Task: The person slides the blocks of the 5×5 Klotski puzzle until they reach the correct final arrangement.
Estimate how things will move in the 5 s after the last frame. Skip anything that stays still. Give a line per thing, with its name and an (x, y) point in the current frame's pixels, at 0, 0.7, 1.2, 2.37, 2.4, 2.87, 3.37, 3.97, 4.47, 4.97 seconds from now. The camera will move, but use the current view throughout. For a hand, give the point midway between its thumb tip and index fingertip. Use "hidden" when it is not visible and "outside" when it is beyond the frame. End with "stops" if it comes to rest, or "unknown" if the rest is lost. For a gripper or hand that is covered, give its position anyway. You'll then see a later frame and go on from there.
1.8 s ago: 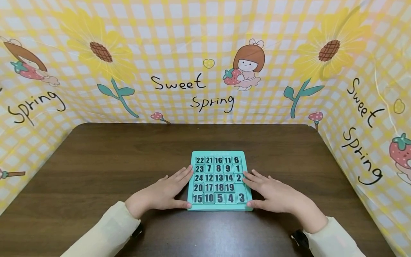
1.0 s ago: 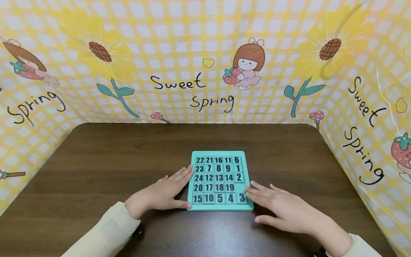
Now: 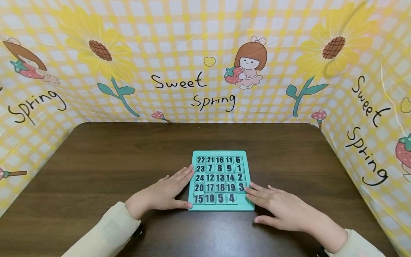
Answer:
teal number tile 5: (221, 198) (221, 198) (221, 198) (221, 198) (221, 198) (229, 198) (232, 198) hidden hidden hidden
teal number tile 10: (210, 198) (210, 198) (210, 198) (210, 198) (210, 198) (210, 198) (210, 198) hidden hidden (221, 198)
right hand: (241, 206) (233, 216) (238, 217) (222, 215) (222, 215) (231, 216) (231, 214) unknown

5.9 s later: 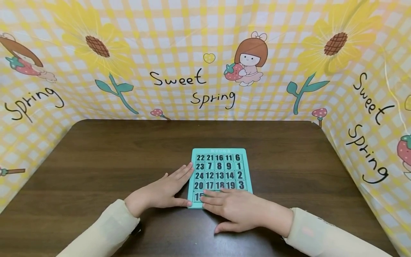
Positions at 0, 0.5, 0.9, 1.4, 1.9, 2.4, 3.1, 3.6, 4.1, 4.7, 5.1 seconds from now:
teal number tile 15: (199, 197) (209, 197) stops
teal number tile 20: (199, 186) (199, 186) (199, 186) (199, 186) (198, 192) (198, 196) stops
teal number tile 24: (200, 176) (200, 176) (200, 176) (200, 176) (200, 176) (200, 176) (199, 175) (199, 181) (199, 186) stops
right hand: (201, 216) (211, 215) (206, 204) (199, 198) (199, 206) (199, 205) (197, 185) unknown

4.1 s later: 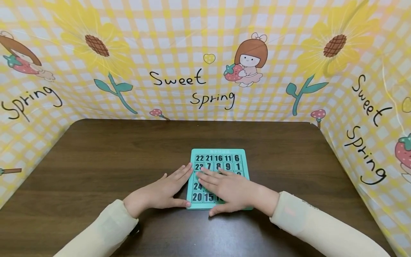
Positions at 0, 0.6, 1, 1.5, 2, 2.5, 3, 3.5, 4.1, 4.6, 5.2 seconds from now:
teal number tile 23: (199, 167) (199, 167) (199, 171) (199, 174) stops
teal number tile 22: (200, 158) (200, 158) (200, 158) (200, 158) (200, 158) (200, 161) (200, 164) (199, 167) stops
teal number tile 21: (209, 158) (209, 158) (209, 158) (209, 158) hidden hidden hidden hidden hidden (203, 158) (200, 158)
right hand: (196, 194) (195, 176) (194, 179) unknown

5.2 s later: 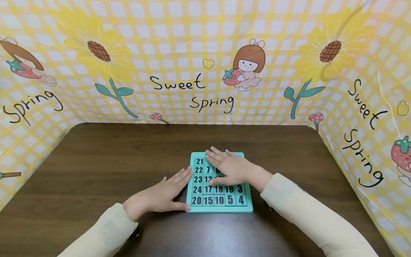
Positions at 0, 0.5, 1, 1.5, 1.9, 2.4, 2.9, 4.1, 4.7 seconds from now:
teal number tile 16: hidden (218, 162) (215, 162) (211, 162) stops
teal number tile 11: hidden hidden hidden hidden hidden (227, 162) (221, 161) stops
right hand: (201, 168) (210, 170) unknown

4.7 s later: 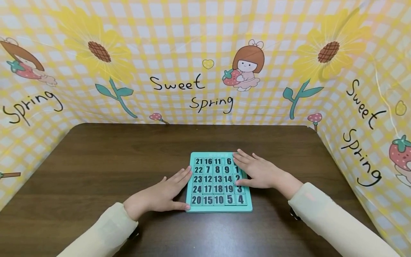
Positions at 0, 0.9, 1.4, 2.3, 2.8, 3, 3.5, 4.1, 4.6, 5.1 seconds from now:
teal number tile 2: (238, 179) (238, 179) (238, 179) (238, 179) (238, 179) (238, 179) (238, 177) (237, 170) stops
teal number tile 1: (236, 170) (236, 170) (236, 167) (236, 161) stops
right hand: (227, 170) (235, 178) unknown

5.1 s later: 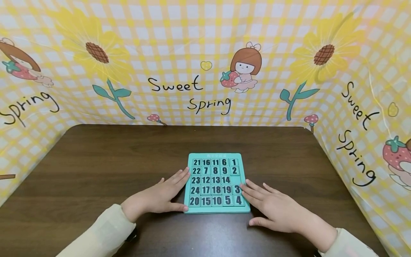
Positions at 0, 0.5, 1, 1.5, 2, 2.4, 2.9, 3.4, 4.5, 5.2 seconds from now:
teal number tile 3: (237, 190) (236, 183) stops
teal number tile 4: (238, 201) (238, 201) (238, 201) (238, 201) (239, 200) (238, 193) (237, 190) stops
teal number tile 5: (227, 201) (227, 201) (227, 201) (227, 201) (227, 201) (227, 201) (227, 201) (228, 201) (238, 201) hidden

